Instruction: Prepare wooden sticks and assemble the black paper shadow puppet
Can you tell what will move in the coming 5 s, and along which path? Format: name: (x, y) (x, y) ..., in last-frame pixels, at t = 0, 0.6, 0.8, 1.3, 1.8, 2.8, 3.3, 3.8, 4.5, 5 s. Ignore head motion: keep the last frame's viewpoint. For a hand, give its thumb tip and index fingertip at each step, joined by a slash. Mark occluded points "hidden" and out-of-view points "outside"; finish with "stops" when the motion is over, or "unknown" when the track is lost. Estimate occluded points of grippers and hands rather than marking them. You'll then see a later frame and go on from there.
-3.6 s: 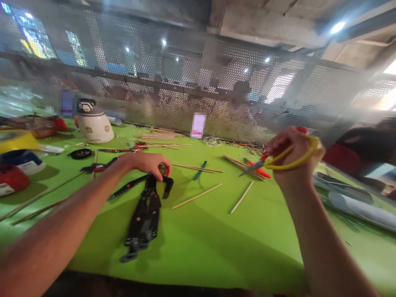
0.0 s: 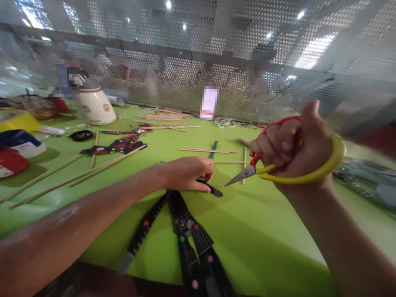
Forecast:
black paper shadow puppet: (189, 231) (215, 230) stops
left hand: (208, 191)/(206, 184) (209, 188)/(221, 193) (206, 186)/(218, 194) (206, 187)/(221, 194) (205, 188)/(222, 196) (206, 190)/(214, 195) (207, 191)/(214, 193) (206, 191)/(219, 197) stops
right hand: (333, 87)/(297, 152) (324, 89)/(297, 154) (317, 92)/(293, 154) (319, 92)/(292, 154) (317, 93)/(292, 155) (305, 98)/(290, 153) (297, 104)/(295, 152) (312, 97)/(293, 153) (306, 97)/(293, 153) unknown

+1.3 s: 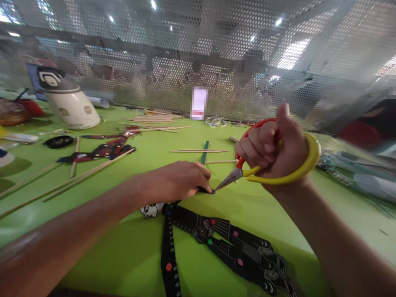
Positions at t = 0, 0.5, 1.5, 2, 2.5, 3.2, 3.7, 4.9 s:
left hand: (198, 189)/(214, 195) (197, 190)/(214, 197) (198, 192)/(206, 196) (199, 193)/(207, 195) (198, 193)/(211, 198) (198, 193)/(211, 198) (199, 194)/(210, 198) (203, 194)/(212, 203)
right hand: (298, 92)/(277, 152) (296, 93)/(278, 153) (286, 97)/(276, 151) (279, 103)/(280, 150) (293, 96)/(278, 152) (287, 97)/(279, 151) unknown

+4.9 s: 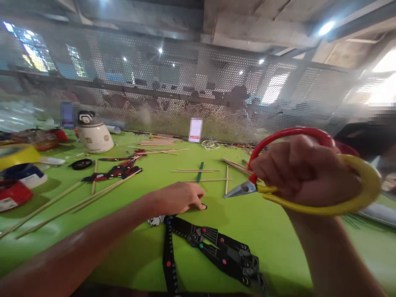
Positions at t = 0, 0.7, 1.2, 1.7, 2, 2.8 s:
red and yellow handled scissors: (294, 177) (236, 188) (234, 189) (233, 189) (233, 188) (219, 186)
right hand: (281, 144)/(301, 176) (232, 163)/(248, 185) (235, 155)/(244, 184) (237, 155)/(244, 185) (236, 156)/(244, 186) (206, 168)/(225, 185)

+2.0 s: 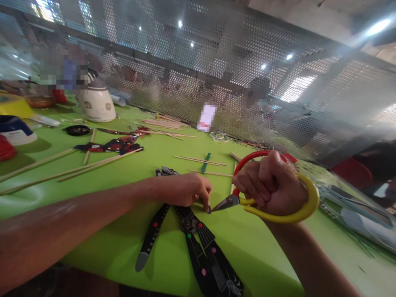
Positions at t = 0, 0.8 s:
red and yellow handled scissors: (261, 191) (247, 185)
right hand: (281, 148)/(276, 190) (234, 157)/(251, 185)

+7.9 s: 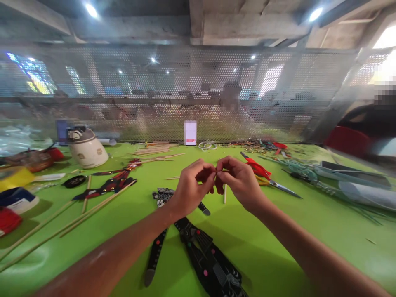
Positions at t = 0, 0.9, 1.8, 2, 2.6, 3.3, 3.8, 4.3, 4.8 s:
black paper shadow puppet: (194, 237) (194, 237) (200, 259) (202, 260) (188, 229) (195, 228) (197, 229) (200, 228) (202, 224)
left hand: (217, 176)/(215, 177) (211, 177)/(212, 179) (220, 283)/(226, 256) (224, 291)/(228, 262) (185, 207)/(187, 200) (201, 192)/(197, 188) (202, 184)/(198, 186) stops
right hand: (217, 175)/(219, 171) (218, 173)/(220, 172) (222, 171)/(225, 171) (223, 170)/(226, 169) (215, 178)/(219, 179) (201, 190)/(201, 193) (200, 186)/(205, 187) (201, 185)/(206, 185) (205, 187)/(205, 187)

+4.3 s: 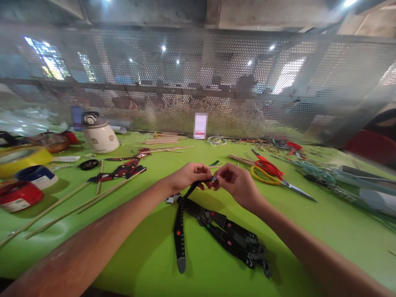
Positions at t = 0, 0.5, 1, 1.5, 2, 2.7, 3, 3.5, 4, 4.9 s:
black paper shadow puppet: (209, 219) (211, 217) (212, 217) (213, 217) (213, 216) stops

